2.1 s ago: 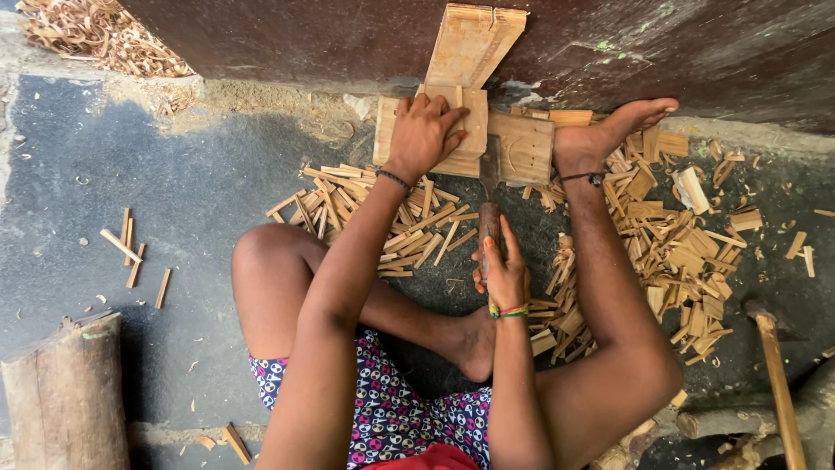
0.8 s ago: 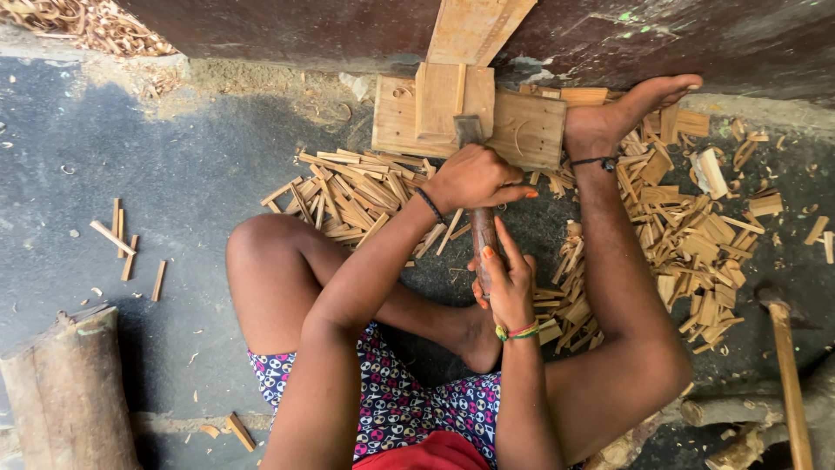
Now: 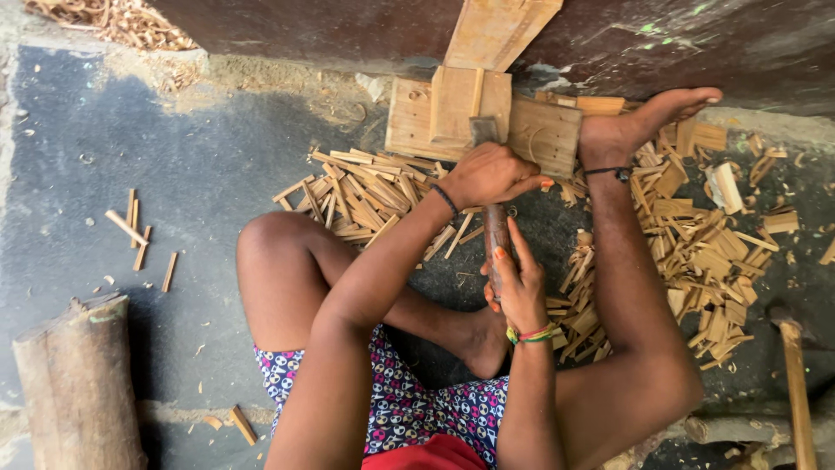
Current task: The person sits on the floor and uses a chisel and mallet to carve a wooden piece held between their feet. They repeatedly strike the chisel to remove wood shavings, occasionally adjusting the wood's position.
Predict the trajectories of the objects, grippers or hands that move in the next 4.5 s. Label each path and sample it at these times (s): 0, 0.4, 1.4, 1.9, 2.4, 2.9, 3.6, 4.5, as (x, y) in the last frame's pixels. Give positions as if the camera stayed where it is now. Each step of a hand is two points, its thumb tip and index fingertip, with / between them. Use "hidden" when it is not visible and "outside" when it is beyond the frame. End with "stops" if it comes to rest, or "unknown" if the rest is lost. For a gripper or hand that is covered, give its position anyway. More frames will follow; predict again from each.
wide chisel with wooden handle: (492, 206) (483, 193) (486, 145) (519, 195) (501, 194) (497, 194) (501, 162) (552, 185)
thin wooden stick: (478, 93) (478, 93) (478, 93) (478, 93) (478, 93) (478, 93) (478, 93) (501, 85)
left hand: (546, 185)/(524, 184) (535, 183)/(513, 178) (547, 127)/(517, 117) (576, 188)/(569, 175) (556, 179)/(537, 176) (552, 178)/(534, 177) (559, 145)/(523, 143) (500, 114)/(502, 77)
right hand: (497, 251)/(508, 218) (485, 240)/(496, 209) (484, 182)/(500, 150) (520, 233)/(534, 202) (501, 234)/(516, 203) (498, 240)/(512, 208) (501, 205)/(514, 172) (548, 216)/(561, 194)

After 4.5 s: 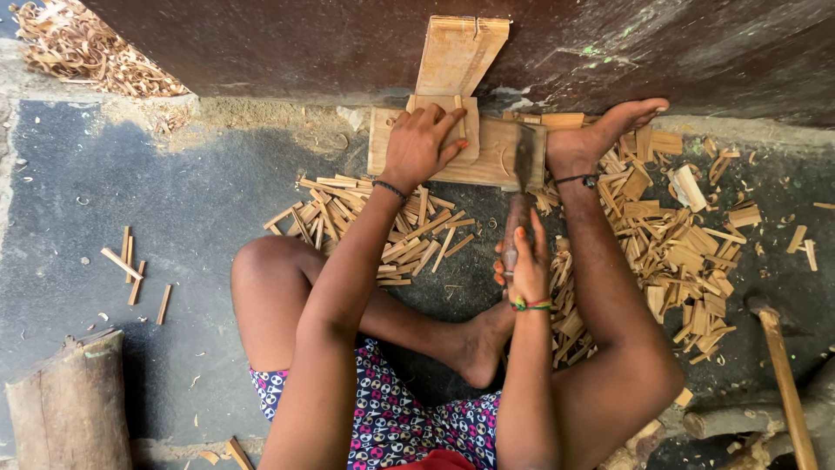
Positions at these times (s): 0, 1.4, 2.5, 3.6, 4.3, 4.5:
wide chisel with wooden handle: (521, 201) (522, 205) (480, 219) (467, 210) (466, 184) (466, 178)
left hand: (463, 141)/(460, 109) (474, 157)/(460, 95) (529, 205)/(499, 203) (520, 199)/(478, 193) (520, 179)/(481, 173) (522, 170)/(485, 165)
right hand: (519, 229)/(531, 209) (519, 244)/(535, 217) (489, 258)/(496, 228) (464, 248)/(477, 223) (462, 218)/(476, 195) (460, 213)/(476, 187)

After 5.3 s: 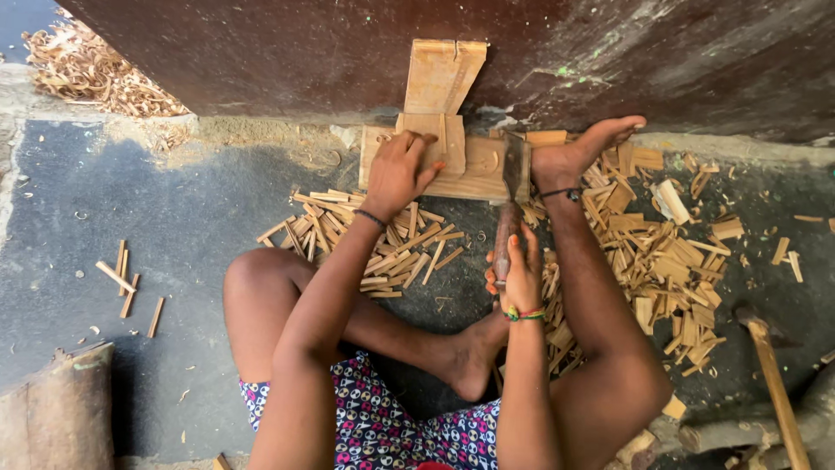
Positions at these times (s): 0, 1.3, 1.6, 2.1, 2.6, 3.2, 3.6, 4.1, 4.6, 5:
wide chisel with wooden handle: (510, 206) (505, 227) (501, 227) (484, 228) (467, 226) (464, 221) (456, 215) (452, 206) (452, 183) (458, 190)
left hand: (443, 164)/(432, 141) (453, 162)/(457, 138) (450, 157)/(449, 122) (494, 190)/(481, 152) (508, 214)/(490, 210) (499, 202)/(487, 203) (496, 202)/(484, 200) (496, 191)/(471, 189) (497, 173)/(466, 168) (474, 176)/(463, 171)
right hand: (515, 236)/(515, 222) (510, 263)/(516, 242) (505, 264)/(511, 243) (494, 266)/(496, 242) (481, 261)/(479, 239) (476, 255)/(476, 235) (462, 252)/(466, 235) (458, 240)/(462, 226) (452, 212)/(460, 196) (466, 219)/(467, 200)

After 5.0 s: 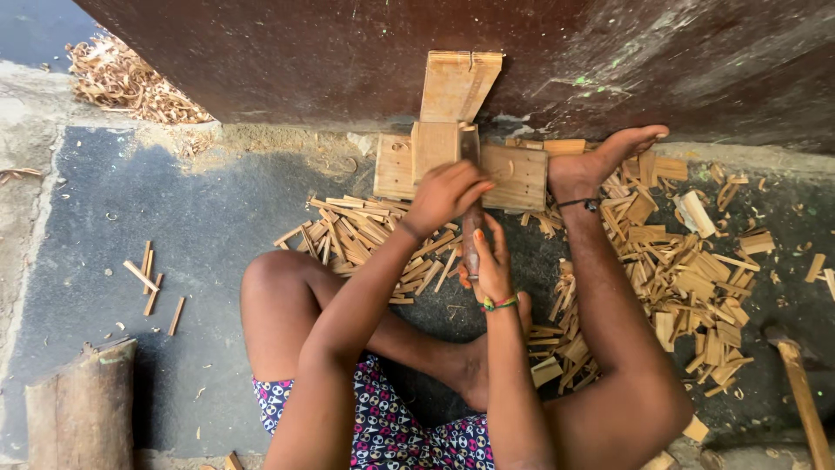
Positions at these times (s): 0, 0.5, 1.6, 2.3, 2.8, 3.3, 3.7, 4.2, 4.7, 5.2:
wide chisel with wooden handle: (471, 202) (555, 240) (501, 301) (508, 299) (521, 297) (511, 297) (515, 300) (515, 299) (514, 295) (509, 290)
thin wooden stick: (466, 128) (466, 128) (112, 304) (106, 348) stops
thin wooden stick: hidden hidden hidden hidden hidden hidden hidden hidden (453, 191) (441, 141)
left hand: (488, 189)/(477, 184) (470, 165)/(446, 141) (127, 328)/(129, 318) (323, 248)/(317, 244) (386, 240)/(393, 228) (409, 241)/(408, 230) (443, 257)/(436, 236) (454, 254)/(452, 245) (455, 199)/(438, 197) (447, 143)/(428, 153)
right hand: (479, 231)/(480, 212) (550, 275)/(554, 260) (499, 337)/(506, 322) (500, 336)/(512, 323) (511, 333)/(521, 322) (503, 334)/(512, 323) (505, 337)/(514, 325) (505, 339)/(515, 323) (503, 333)/(513, 321) (500, 328)/(509, 318)

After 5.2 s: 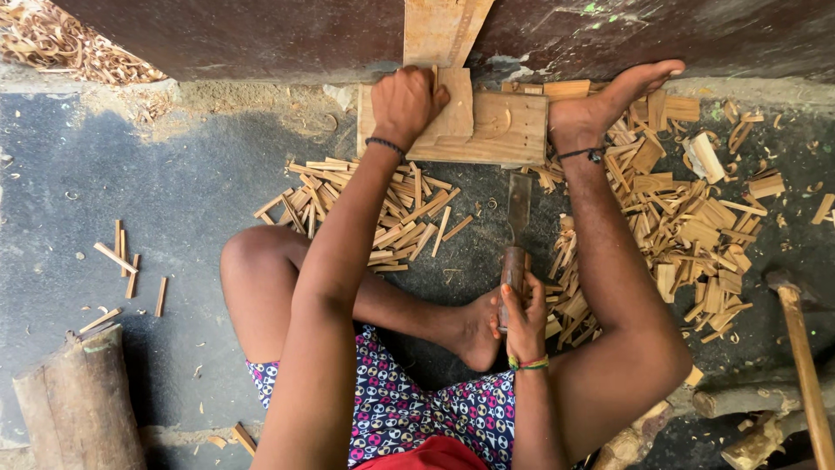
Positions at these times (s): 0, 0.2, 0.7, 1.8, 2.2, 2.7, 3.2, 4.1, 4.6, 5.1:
wide chisel with wooden handle: (514, 247) (514, 246) (499, 224) (463, 206) (462, 204) (461, 204) (463, 203) (446, 203) (463, 199) (446, 201)
left hand: (441, 84)/(421, 97) (453, 81)/(420, 85) (472, 165)/(458, 130) (504, 191)/(488, 187) (504, 190)/(488, 186) (506, 191)/(484, 189) (505, 188)/(480, 186) (491, 195)/(459, 189) (508, 176)/(483, 182) (494, 165)/(469, 170)
right hand: (505, 287)/(515, 275) (506, 287)/(517, 274) (494, 269)/(504, 249) (472, 246)/(471, 231) (472, 244)/(470, 231) (470, 244)/(469, 230) (473, 244)/(472, 230) (449, 245)/(452, 233) (475, 236)/(472, 225) (457, 242)/(453, 231)

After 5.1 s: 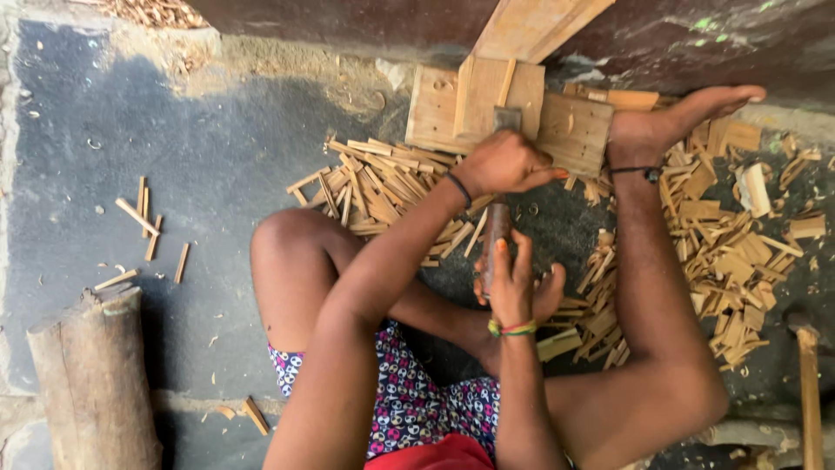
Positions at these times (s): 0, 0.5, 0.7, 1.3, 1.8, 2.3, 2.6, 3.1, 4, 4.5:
wide chisel with wooden handle: (500, 200) (512, 198) (506, 198) (509, 167) (505, 149) (544, 197) (517, 201) (519, 197) (520, 152) (578, 195)
thin wooden stick: (506, 82) (506, 82) (506, 82) (506, 82) (506, 82) (506, 82) (506, 82) (506, 82) (519, 94) (527, 101)
left hand: (560, 172)/(528, 171) (573, 170)/(548, 171) (567, 176)/(541, 173) (570, 144)/(542, 141) (570, 124)/(553, 120) (609, 189)/(599, 177) (572, 194)/(555, 185) (572, 185)/(544, 179) (583, 138)/(559, 137) (526, 118)/(520, 86)
right hand: (506, 246)/(500, 232) (516, 239)/(512, 231) (507, 239)/(504, 230) (510, 204)/(510, 198) (505, 182)/(504, 177) (549, 231)/(540, 226) (522, 240)/(519, 235) (522, 234)/(521, 230) (518, 185)/(516, 184) (562, 234)/(563, 231)

